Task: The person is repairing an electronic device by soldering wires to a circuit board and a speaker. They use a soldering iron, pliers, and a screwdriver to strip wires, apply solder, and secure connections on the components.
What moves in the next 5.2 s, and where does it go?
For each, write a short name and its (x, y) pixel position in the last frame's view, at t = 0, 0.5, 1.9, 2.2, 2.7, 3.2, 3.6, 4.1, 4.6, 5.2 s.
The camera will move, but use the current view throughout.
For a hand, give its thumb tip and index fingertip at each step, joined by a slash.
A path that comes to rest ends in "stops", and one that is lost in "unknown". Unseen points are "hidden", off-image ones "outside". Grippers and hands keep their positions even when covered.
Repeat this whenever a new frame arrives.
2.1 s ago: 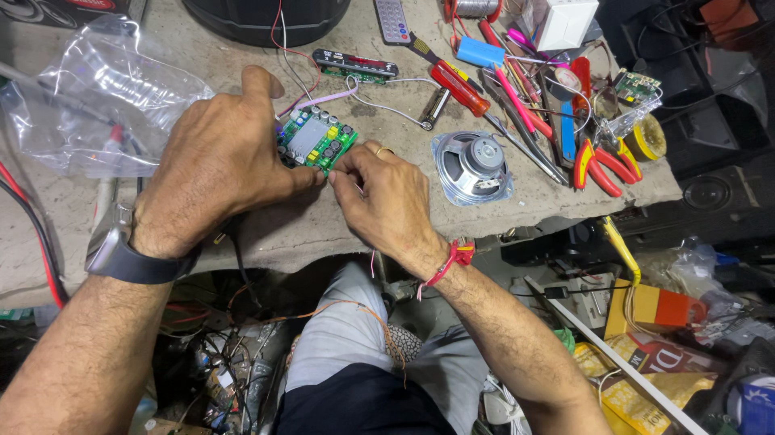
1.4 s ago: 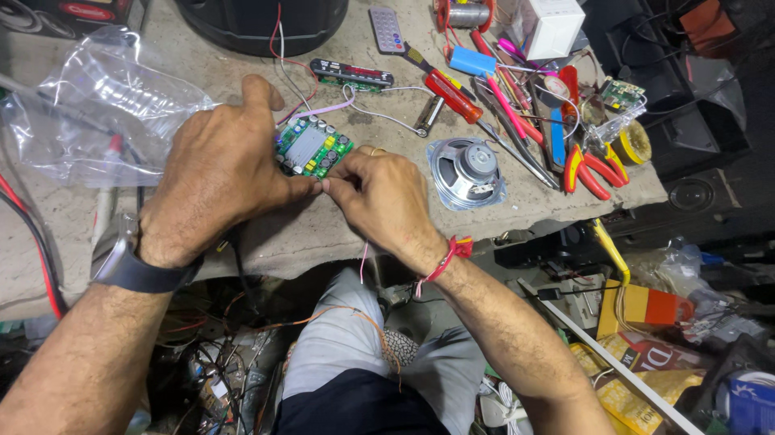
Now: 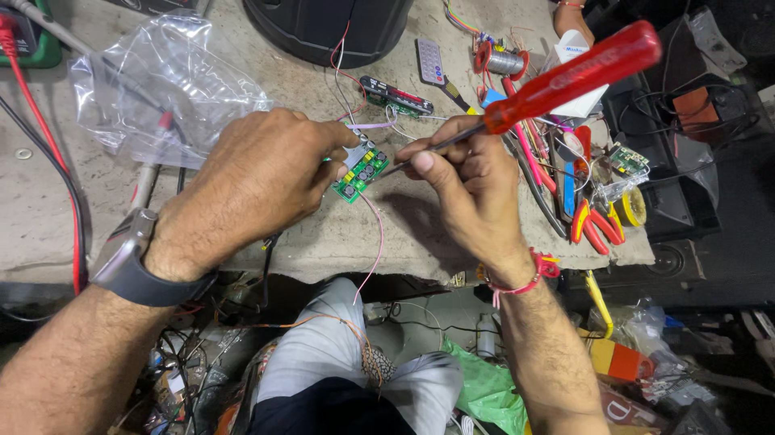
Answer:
long red-handled screwdriver: (503, 116) (467, 103) (447, 121) (439, 117) (435, 127) (403, 87) (395, 160) (563, 161) (535, 188) (535, 188)
short white wire: hidden hidden hidden hidden hidden hidden hidden hidden (617, 163) (633, 147)
left hand: (340, 171)/(351, 144) (334, 180)/(339, 161) (323, 188)/(343, 157) (319, 188)/(337, 159) (335, 201)/(328, 164) (333, 185)/(315, 168) (353, 193)/(338, 167) (335, 185)/(345, 152) (340, 267)/(356, 227) (370, 284)/(373, 259)
right hand: (423, 155)/(433, 143) (404, 152)/(413, 140) (381, 158)/(383, 150) (382, 158)/(381, 150) (372, 169)/(381, 163) (376, 164)/(400, 176) (372, 159)/(404, 122) (551, 168)/(564, 156) (612, 156)/(612, 150) (637, 146)/(641, 150)

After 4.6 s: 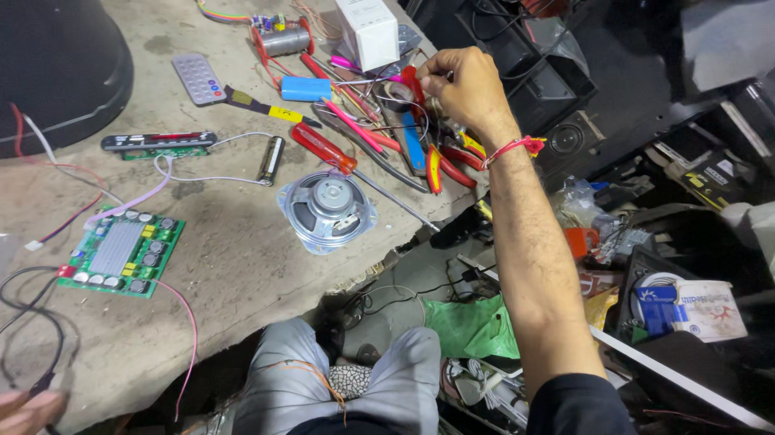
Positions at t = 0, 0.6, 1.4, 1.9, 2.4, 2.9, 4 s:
red and yellow wire cutters: (443, 155) (443, 155) (443, 155) (443, 155) (436, 153) (444, 251) (429, 305)
short white wire: (436, 87) (441, 64) (379, 213) (375, 200) (346, 251) (353, 245) (392, 266)
left hand: (136, 391)/(133, 336) (189, 385)/(183, 353) (389, 245)/(383, 230) (357, 268)/(361, 250) (341, 263)/(340, 251) (347, 265)/(344, 248) (391, 306)/(402, 268)
right hand: (427, 82)/(425, 75) (442, 62)/(450, 63) (411, 179)/(408, 173) (396, 189)/(397, 166) (418, 177)/(473, 123) (454, 311)/(421, 237) (434, 364)/(406, 312)

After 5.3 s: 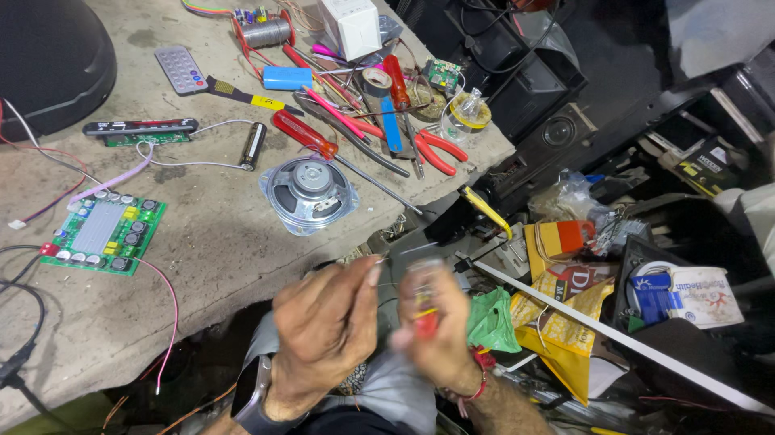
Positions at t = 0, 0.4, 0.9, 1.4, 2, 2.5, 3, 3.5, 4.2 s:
red and yellow wire cutters: (424, 304) (399, 158) (368, 137) stops
short white wire: (378, 260) (293, 260) (280, 251) (314, 257) (288, 294) (252, 327) (140, 271) (160, 268) (147, 264)
left hand: (357, 271)/(357, 255) (305, 266)/(317, 258) (292, 266)/(299, 250) (274, 282)/(257, 258) (292, 296)/(285, 270) (257, 331)/(243, 324) (35, 329)/outside (77, 275)/(66, 252) (80, 259)/(79, 248)
right hand: (425, 328)/(423, 280) (377, 175)/(412, 124) (302, 281)/(306, 254) (321, 278)/(322, 248) (313, 309)/(306, 274) (294, 322)/(292, 309) (165, 259)/(170, 254) (167, 265)/(180, 259) (161, 261)/(179, 254)

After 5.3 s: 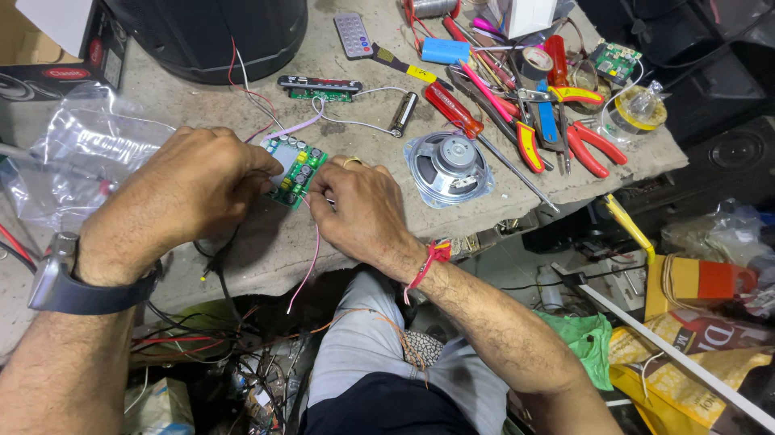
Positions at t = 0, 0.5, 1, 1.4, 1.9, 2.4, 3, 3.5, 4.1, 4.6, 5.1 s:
green amplifier circuit board: (291, 168) (297, 169) (295, 173) (295, 171) (297, 173) (296, 160) (270, 168) stops
long red-handled screwdriver: (472, 128) (472, 128) (472, 128) (472, 128) (472, 128) (477, 122) (438, 42) (327, 53) (303, 72) (296, 74) (241, 36)
short white wire: (327, 198) (371, 231) (371, 240) (374, 248) (328, 197) (335, 209) stops
left hand: (243, 194)/(274, 171) (258, 195)/(278, 177) (258, 196)/(279, 179) (255, 197)/(272, 181) (250, 204)/(264, 193) (244, 212)/(252, 153) (335, 279)/(337, 229) (339, 274)/(339, 229) (337, 274)/(338, 226) (333, 289)/(335, 229) (267, 38)/outside
right hand: (314, 196)/(319, 192) (318, 193)/(324, 194) (309, 200)/(318, 194) (313, 196)/(321, 189) (311, 198)/(317, 191) (507, 153)/(524, 146) (363, 122)/(378, 93) (284, 129)/(297, 115) (271, 148)/(288, 138) (273, 149)/(282, 141) (283, 155)/(297, 156)

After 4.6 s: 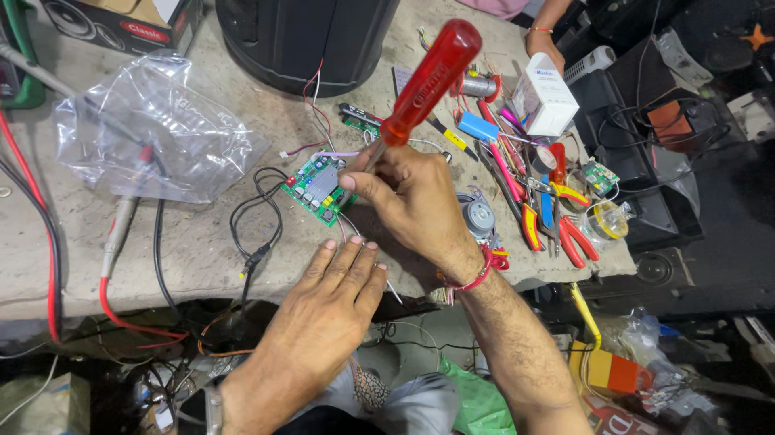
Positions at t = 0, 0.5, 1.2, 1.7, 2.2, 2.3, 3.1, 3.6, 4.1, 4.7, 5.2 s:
long red-handled screwdriver: (398, 127) (397, 97) (385, 55) (393, 84) (449, 50) (468, 77) (546, 186) (532, 192) (546, 198) stops
thin pink wire: (341, 230) (341, 230) (341, 230) (341, 230) (341, 230) (341, 230) (341, 230) (341, 230) (354, 248) (408, 280) (411, 267)
left hand: (359, 319)/(377, 263) (459, 125)/(399, 64) (464, 69)/outside (452, 72)/outside (476, 64)/(478, 11) (449, 82)/(454, 33) (269, 353)/(303, 302) (318, 334)/(352, 301) (386, 304)/(404, 287) (385, 293)/(412, 274) (416, 276)/(414, 268)
right hand: (349, 179)/(355, 173) (352, 186)/(360, 189) (343, 170)/(356, 155) (340, 171)/(361, 165) (356, 178)/(372, 175) (360, 169)/(380, 174) (552, 232)/(559, 235) (533, 230)/(548, 230) (434, 312)/(445, 289) (430, 287)/(431, 281) (526, 221)/(540, 219)

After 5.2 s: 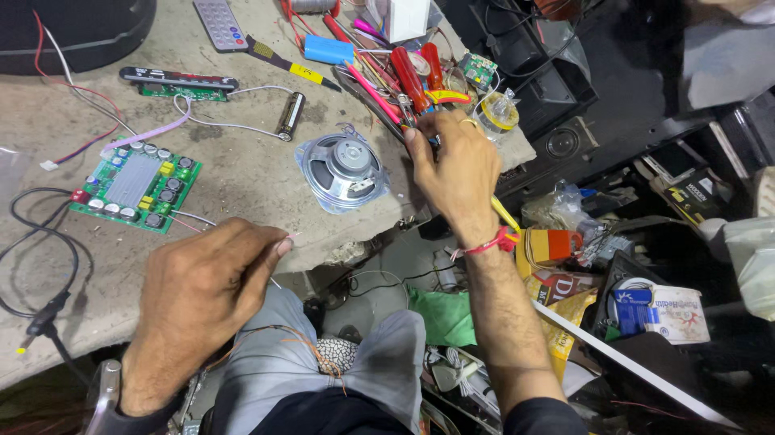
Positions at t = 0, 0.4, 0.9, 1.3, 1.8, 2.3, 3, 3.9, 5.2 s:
red and yellow wire cutters: (430, 106) (421, 103) (402, 16) (482, 152) (366, 413) (310, 298) (310, 297) (307, 294) (419, 119)
thin pink wire: (288, 238) (257, 245) (251, 241) (231, 240) (244, 240) (235, 281) (232, 281) (237, 276) (122, 257)
left hand: (284, 251)/(280, 242) (280, 254)/(279, 243) (273, 244)/(273, 228) (268, 244)/(268, 229) (277, 247)/(273, 240) (275, 267)/(274, 255) (276, 266)/(278, 257) (278, 265)/(282, 257) (264, 251)/(259, 243)
right hand: (403, 141)/(418, 133) (419, 142)/(428, 100) (458, 16)/(457, 7) (505, 114)/(500, 106) (368, 419)/(354, 396) (300, 345)/(309, 271) (299, 339)/(301, 277) (289, 333)/(301, 276) (401, 131)/(425, 85)

